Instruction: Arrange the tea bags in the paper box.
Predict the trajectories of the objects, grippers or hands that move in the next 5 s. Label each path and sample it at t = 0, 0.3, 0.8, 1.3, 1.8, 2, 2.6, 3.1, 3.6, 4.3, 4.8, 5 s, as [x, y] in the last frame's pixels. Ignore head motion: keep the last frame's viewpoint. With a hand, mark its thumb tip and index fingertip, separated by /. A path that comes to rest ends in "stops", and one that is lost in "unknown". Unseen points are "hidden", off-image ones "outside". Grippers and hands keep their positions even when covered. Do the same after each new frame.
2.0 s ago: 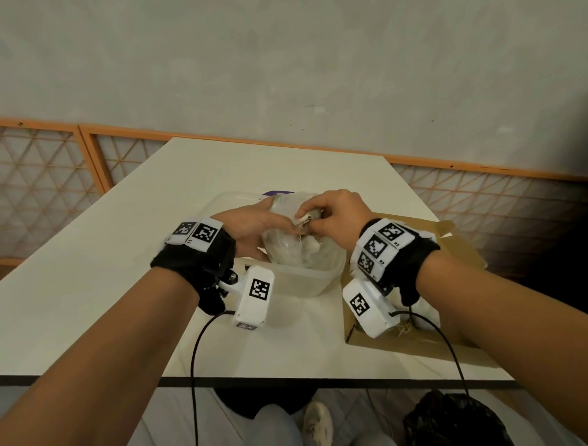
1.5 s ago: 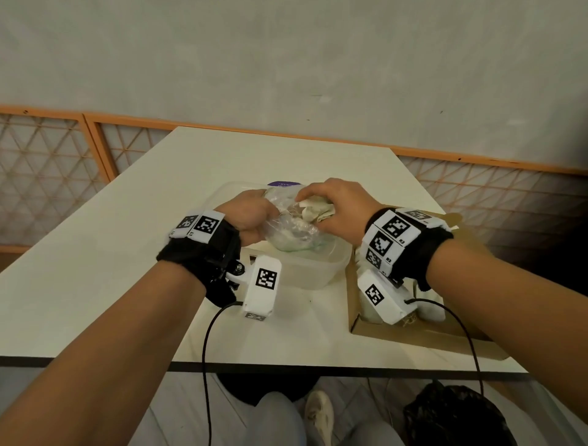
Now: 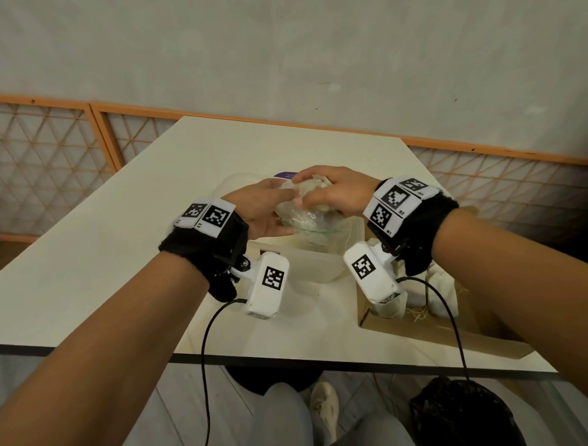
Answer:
clear plastic bag of tea bags: [308, 221] [301, 212] [266, 217] stops
bunch of tea bags: [311, 189] [335, 186] [403, 174] [364, 107] [291, 205] [282, 205] [271, 197] [364, 232] [417, 277] [423, 296] [422, 299] [424, 301]
white tea bag: hidden hidden hidden [356, 166] [333, 207] [327, 219] [312, 246] [417, 239] [472, 292] [489, 289] [470, 270] [474, 278]
left hand: [302, 192]/[298, 191] [284, 199]/[285, 195] [279, 181]/[258, 177] [291, 154]/[325, 176] [293, 156]/[314, 158] [288, 173]/[292, 177] [270, 164]/[273, 171] [375, 199]/[372, 198] [445, 261]/[443, 255] [464, 285]/[459, 282] [453, 286]/[459, 285] [465, 294]/[467, 289]
right hand: [296, 199]/[291, 186] [330, 188]/[327, 178] [395, 172]/[394, 159] [358, 102]/[357, 81] [286, 207]/[274, 145] [282, 191]/[286, 151] [312, 256]/[298, 253] [420, 240]/[417, 241] [459, 295]/[455, 279] [475, 266]/[489, 263] [465, 277]/[466, 261] [457, 286]/[444, 264]

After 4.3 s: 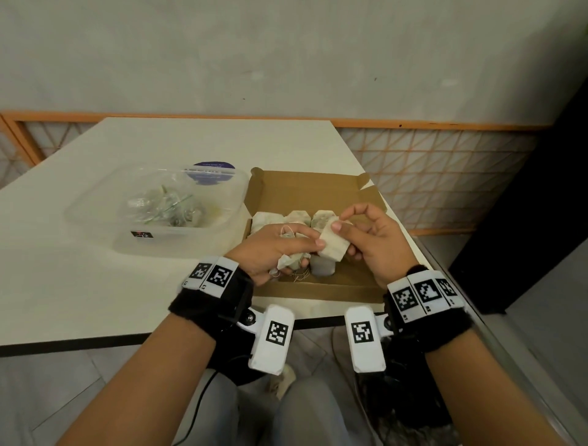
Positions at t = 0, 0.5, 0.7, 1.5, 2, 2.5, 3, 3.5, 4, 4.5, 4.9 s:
bunch of tea bags: [290, 257] [290, 260] [289, 261] [215, 251] [223, 259] [223, 259] [227, 241] [225, 249] [225, 258] [224, 261] [224, 263]
white tea bag: [334, 241] [316, 226] [318, 232] [293, 255] [294, 258] stops
white tea bag: hidden hidden hidden hidden hidden hidden hidden [219, 227] [239, 219] [351, 237] [354, 237]
left hand: [325, 242]/[322, 240] [318, 245]/[319, 243] [324, 250]/[325, 245] [228, 218]/[233, 214] [235, 226]/[236, 230] [236, 225]/[238, 233] [218, 212]/[235, 216] [234, 212]/[248, 216] [243, 230]/[237, 227] [239, 231]/[236, 231] [239, 233]/[236, 231]
right hand: [333, 224]/[341, 218] [324, 235]/[320, 219] [313, 243]/[307, 226] [306, 254]/[308, 249] [305, 256]/[311, 249] [328, 264]/[318, 267] [202, 258]/[222, 231] [249, 215]/[245, 216] [258, 208]/[263, 207] [357, 226]/[360, 223] [355, 223]/[354, 216]

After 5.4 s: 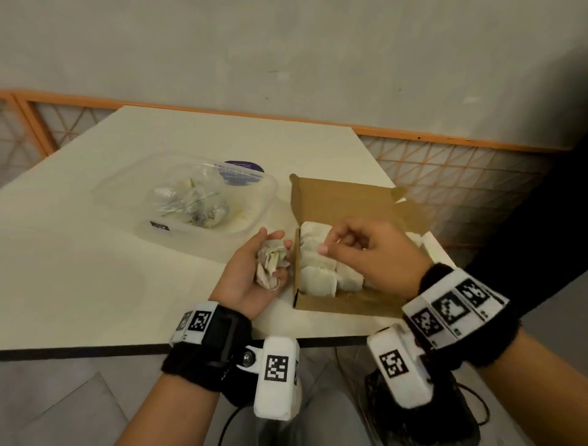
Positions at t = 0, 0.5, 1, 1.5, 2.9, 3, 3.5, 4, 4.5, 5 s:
bunch of tea bags: [271, 262] [279, 257] [281, 246] [290, 247] [351, 218] [344, 215] [356, 222] [348, 227] [332, 217] [340, 220]
white tea bag: hidden hidden hidden hidden hidden hidden hidden [388, 217] [384, 288] [378, 283]
left hand: [267, 229]/[284, 235] [285, 234]/[289, 225] [280, 231]/[280, 224] [280, 233]/[291, 229] [359, 223]/[350, 215] [354, 219]/[339, 210] [359, 228]/[357, 231] [353, 233]/[352, 233] [336, 226]/[334, 224] [343, 230]/[340, 230]
right hand: [316, 250]/[324, 250] [284, 249]/[287, 249] [290, 245]/[292, 243] [310, 228]/[306, 223] [371, 195]/[361, 186] [370, 196]/[359, 199] [370, 214]/[369, 206] [388, 202]/[391, 200] [379, 281]/[379, 272] [378, 239]/[383, 233]

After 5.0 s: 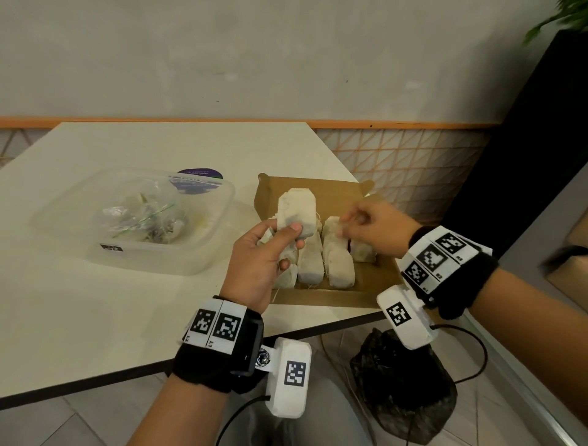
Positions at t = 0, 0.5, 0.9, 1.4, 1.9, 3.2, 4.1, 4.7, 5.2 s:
bunch of tea bags: [295, 216] [289, 227] [276, 223] [292, 253] [261, 247] [304, 249] [299, 246] hidden hidden
white tea bag: hidden [330, 221] [344, 275] stops
white tea bag: hidden [294, 215] [279, 212] [312, 230] [315, 274] [310, 273] stops
white tea bag: hidden hidden hidden hidden hidden [328, 225] [348, 222] [338, 213] [349, 246]
left hand: [299, 225]/[296, 226] [291, 223]/[293, 227] [276, 217]/[274, 221] [306, 232]/[307, 239] [265, 222]/[272, 225] [309, 237]/[320, 219] [290, 204]/[321, 218] [326, 229]/[325, 231] [336, 241]/[327, 244]
right hand: [335, 229]/[341, 222] [331, 212]/[334, 206] [343, 274]/[341, 266] [314, 206]/[313, 196] [304, 263]/[303, 260] [333, 232]/[330, 224] [343, 222]/[335, 222] [354, 211]/[338, 216] [337, 243]/[329, 222]

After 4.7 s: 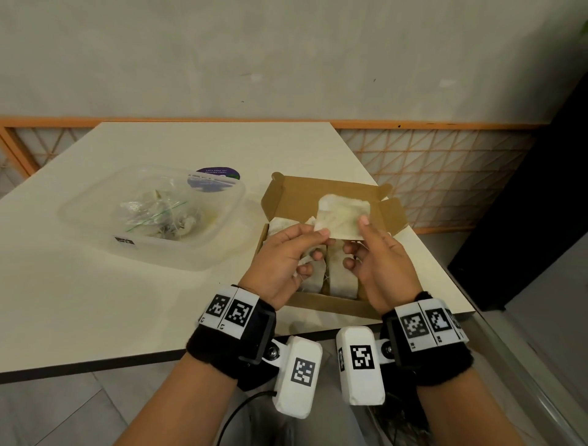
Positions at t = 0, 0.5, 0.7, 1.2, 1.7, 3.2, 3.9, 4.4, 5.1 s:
white tea bag: [342, 217] [350, 252] [369, 246] [377, 259] hidden [371, 262] [371, 262] [371, 262] hidden
white tea bag: [306, 258] [301, 251] [299, 248] [288, 247] [307, 237] [308, 227] [321, 236] [294, 241] hidden
left hand: [328, 233]/[325, 235] [336, 246]/[325, 249] [318, 215]/[322, 227] [296, 216]/[302, 223] [290, 202]/[331, 214] [300, 210]/[307, 197] [323, 228]/[321, 208] [258, 239]/[253, 212] [255, 271]/[252, 236]
right hand: [359, 215]/[342, 220] [335, 248]/[329, 226] [364, 235]/[366, 231] [373, 245]/[375, 242] [316, 249]/[310, 234] [311, 221]/[309, 215] [324, 229]/[323, 213] [299, 243]/[299, 233] [280, 256]/[278, 253]

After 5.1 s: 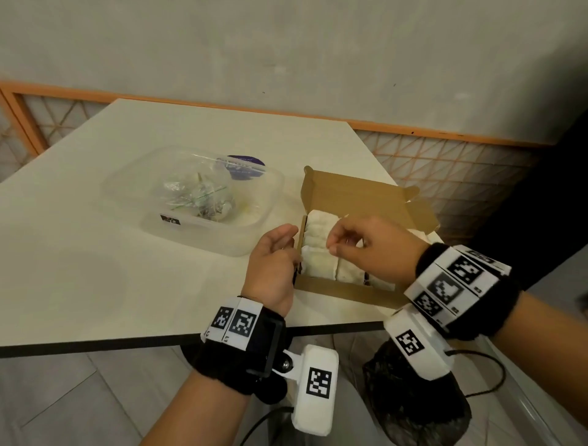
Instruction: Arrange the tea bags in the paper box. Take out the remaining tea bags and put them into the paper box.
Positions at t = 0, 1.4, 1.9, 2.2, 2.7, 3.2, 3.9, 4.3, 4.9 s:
clear plastic bag of tea bags: [198, 195] [198, 195] [198, 195] [198, 195] [196, 224] [181, 192] [175, 205] [191, 205] [191, 212]
clear plastic container: [194, 200] [196, 201] [213, 223] [189, 231] stops
brown paper box: [366, 239] [342, 231] [339, 223] stops
clump of crumpled tea bags: hidden hidden hidden hidden hidden hidden [188, 178] [209, 174] [217, 167]
left hand: [298, 260]/[295, 226] [251, 234]/[254, 230] [243, 179]/[243, 173] [154, 165]/[131, 166] [186, 233]/[194, 207] [192, 167]/[174, 167] [179, 158]/[194, 167] [191, 193]/[209, 178] [185, 206]/[207, 190]
right hand: [329, 246]/[326, 243] [395, 263]/[406, 243] [387, 233]/[404, 203] [233, 183]/[251, 183] [195, 204]/[210, 216] [205, 176]/[214, 171] [192, 200]/[168, 145] [205, 163]/[207, 151] [230, 163]/[212, 141]

